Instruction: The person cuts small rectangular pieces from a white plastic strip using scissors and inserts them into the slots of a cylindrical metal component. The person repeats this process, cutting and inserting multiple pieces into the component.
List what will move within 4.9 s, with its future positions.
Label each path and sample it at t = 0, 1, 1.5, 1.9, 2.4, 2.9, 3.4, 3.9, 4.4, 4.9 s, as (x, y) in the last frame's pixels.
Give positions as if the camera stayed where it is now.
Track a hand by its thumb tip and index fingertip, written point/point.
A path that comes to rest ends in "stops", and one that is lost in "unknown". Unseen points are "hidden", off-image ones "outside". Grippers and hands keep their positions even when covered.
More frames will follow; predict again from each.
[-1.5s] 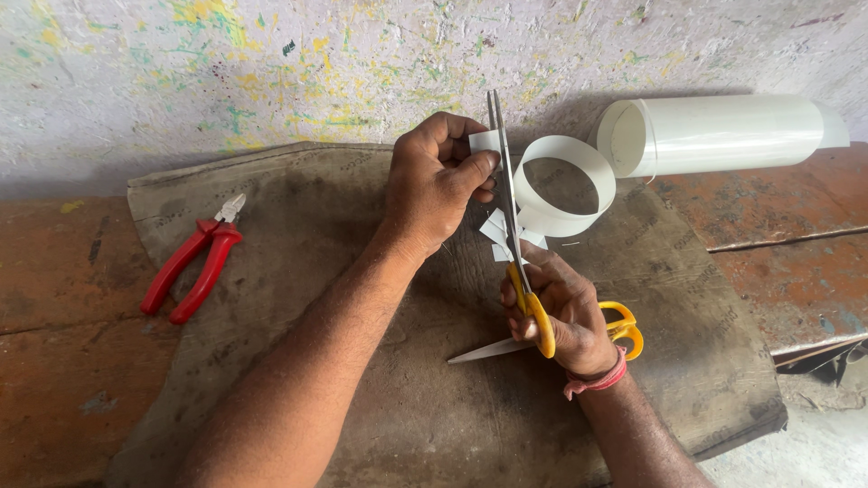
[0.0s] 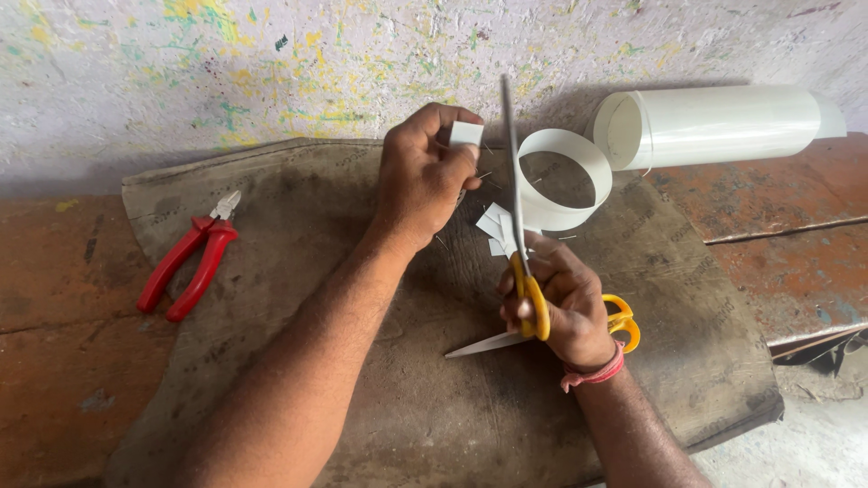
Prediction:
large yellow-handled scissors: (521, 237) (544, 234) (582, 245) stops
slotted cylindrical metal stator: hidden hidden hidden hidden hidden hidden hidden (446, 205) (449, 204) (432, 194)
small white plastic piece: (465, 136) (493, 181) (478, 172) (480, 185) (485, 186) (489, 192) (484, 190) (475, 200) (459, 237) (461, 215)
left hand: (470, 146)/(480, 125) (479, 177)/(472, 173) (458, 163)/(457, 160) (457, 176)/(457, 173) (463, 177)/(464, 176) (470, 181)/(470, 182) (464, 178)/(463, 181) (470, 140)/(456, 146) (456, 176)/(448, 162) (420, 142)/(422, 158)
right hand: (519, 304)/(519, 239) (550, 243)/(550, 228) (472, 190)/(478, 152) (475, 198)/(479, 169) (496, 189)/(496, 176) (496, 195)/(502, 188) (474, 205)/(483, 171) (469, 216)/(475, 195) (457, 249)/(457, 228) (461, 223)/(469, 213)

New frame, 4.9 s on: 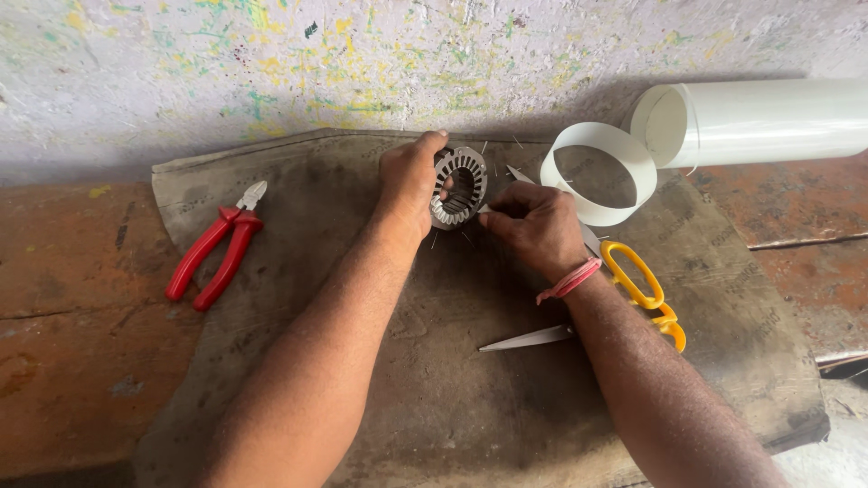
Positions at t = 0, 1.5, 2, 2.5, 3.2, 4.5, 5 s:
slotted cylindrical metal stator: (454, 187) (469, 195) (471, 198) (464, 197) (471, 199) stops
left hand: (443, 133)/(444, 150) (471, 144)/(460, 183) (476, 150)/(463, 184) (466, 145)/(458, 177) (474, 145)/(462, 182) (481, 148)/(448, 168) (481, 152)/(444, 172)
right hand: (483, 218)/(491, 208) (469, 236)/(481, 216) (465, 247)/(485, 221) (480, 228)/(503, 214) (477, 228)/(478, 214) (484, 223)/(497, 207) (488, 221)/(498, 203)

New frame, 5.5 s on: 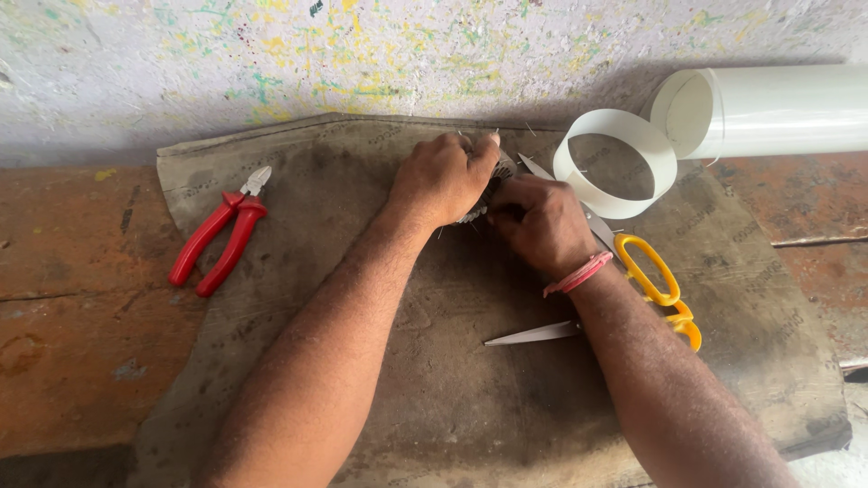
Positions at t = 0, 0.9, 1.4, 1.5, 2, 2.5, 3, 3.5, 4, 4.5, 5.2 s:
slotted cylindrical metal stator: (483, 184) (477, 180) (478, 179) (477, 180) (475, 185) (482, 188) (465, 186) stops
small white plastic piece: hidden hidden hidden hidden hidden hidden hidden hidden (526, 256) (510, 285) (511, 272)
small white plastic piece: hidden hidden hidden hidden hidden (535, 215) (530, 212) (532, 217) (546, 176) hidden hidden
left hand: (494, 136)/(468, 162) (481, 125)/(462, 159) (479, 124)/(460, 158) (478, 124)/(461, 160) (478, 130)/(461, 173) (498, 206)/(504, 146) (494, 166)/(486, 127) (502, 181)/(486, 137) (483, 89)/(465, 74) (525, 147)/(525, 158) (522, 231)/(531, 222)
right hand: (496, 218)/(494, 205) (493, 209)/(492, 195) (493, 220)/(482, 207) (494, 222)/(482, 209) (515, 194)/(511, 186) (550, 165)/(555, 162) (531, 203)/(538, 187) (529, 224)/(531, 202) (562, 168)/(559, 146) (520, 281)/(516, 267) (526, 262)/(526, 244)

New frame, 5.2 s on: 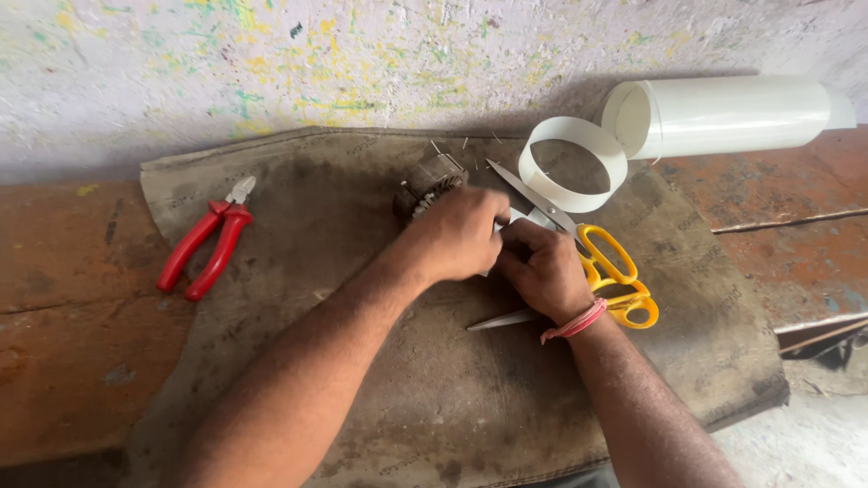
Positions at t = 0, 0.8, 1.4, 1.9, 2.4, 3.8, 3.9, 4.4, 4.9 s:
second yellow-handled scissors: (537, 314) (537, 314) (537, 314) (537, 314) (537, 314) (604, 312) (604, 305) (604, 305) (600, 300)
left hand: (492, 231)/(500, 222) (473, 261)/(470, 244) (469, 263)/(468, 258) (467, 267)/(470, 263) (452, 269)/(462, 269) (467, 262)/(465, 267) (463, 280)/(463, 278) (490, 274)/(469, 261) (474, 297)/(467, 293)
right hand: (498, 259)/(498, 243) (486, 271)/(485, 250) (487, 269)/(487, 256) (489, 272)/(486, 264) (508, 282)/(489, 269) (509, 283)/(527, 284) (508, 280)/(528, 280) (509, 274)/(531, 279) (506, 275)/(522, 270)

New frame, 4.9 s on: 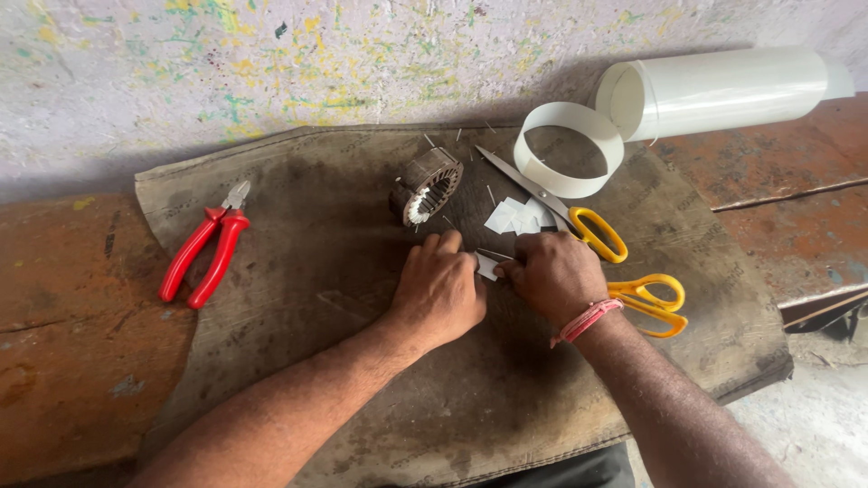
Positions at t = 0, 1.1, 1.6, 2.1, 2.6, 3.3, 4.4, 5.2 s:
second yellow-handled scissors: (589, 285) (587, 274) (581, 272) (588, 279) (575, 280) (582, 289) (570, 283) (570, 283)
small white plastic piece: (486, 267) (488, 268) (485, 267) (485, 256) (479, 255) (485, 257) (380, 131) (433, 198)
left hand: (468, 290)/(461, 286) (466, 305)/(457, 297) (466, 306)/(453, 297) (486, 308)/(465, 256) (452, 268)/(480, 223) (454, 276)/(470, 238) (389, 143)/(376, 144) (408, 174)/(418, 173)
right hand: (499, 265)/(514, 260) (505, 259)/(510, 253) (501, 260)/(509, 257) (511, 266)/(502, 252) (512, 287)/(485, 256) (512, 301)/(487, 276) (506, 292)/(507, 285) (505, 290)/(504, 281)

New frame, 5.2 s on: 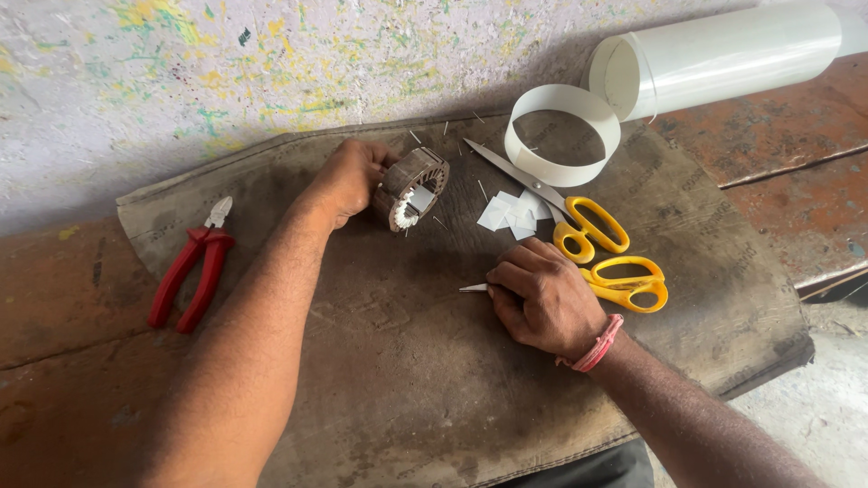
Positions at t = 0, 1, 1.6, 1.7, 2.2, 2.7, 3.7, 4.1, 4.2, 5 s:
large yellow-handled scissors: (549, 194) (549, 194) (546, 197) (544, 197) (483, 207) (471, 229) (469, 229) (469, 229) (470, 229) (498, 207)
small white plastic piece: (422, 199) (422, 200) (420, 155) (431, 163) (400, 153) (394, 110) (383, 100) (383, 101) (383, 101) (376, 101)
left hand: (394, 176)/(404, 174) (398, 188)/(407, 178) (412, 150)/(416, 131) (429, 161)/(426, 144) (409, 152)/(410, 137) (405, 106)/(400, 96) (397, 98)/(392, 88) (396, 98)/(391, 86) (398, 97)/(390, 87) (395, 106)/(369, 114)
right hand: (496, 293)/(494, 284) (500, 282)/(498, 274) (580, 240)/(571, 210) (574, 239)/(570, 206) (504, 270)/(495, 201) (495, 301)/(469, 230) (478, 304)/(465, 231) (480, 300)/(465, 233) (480, 299)/(467, 231) (500, 270)/(499, 215)

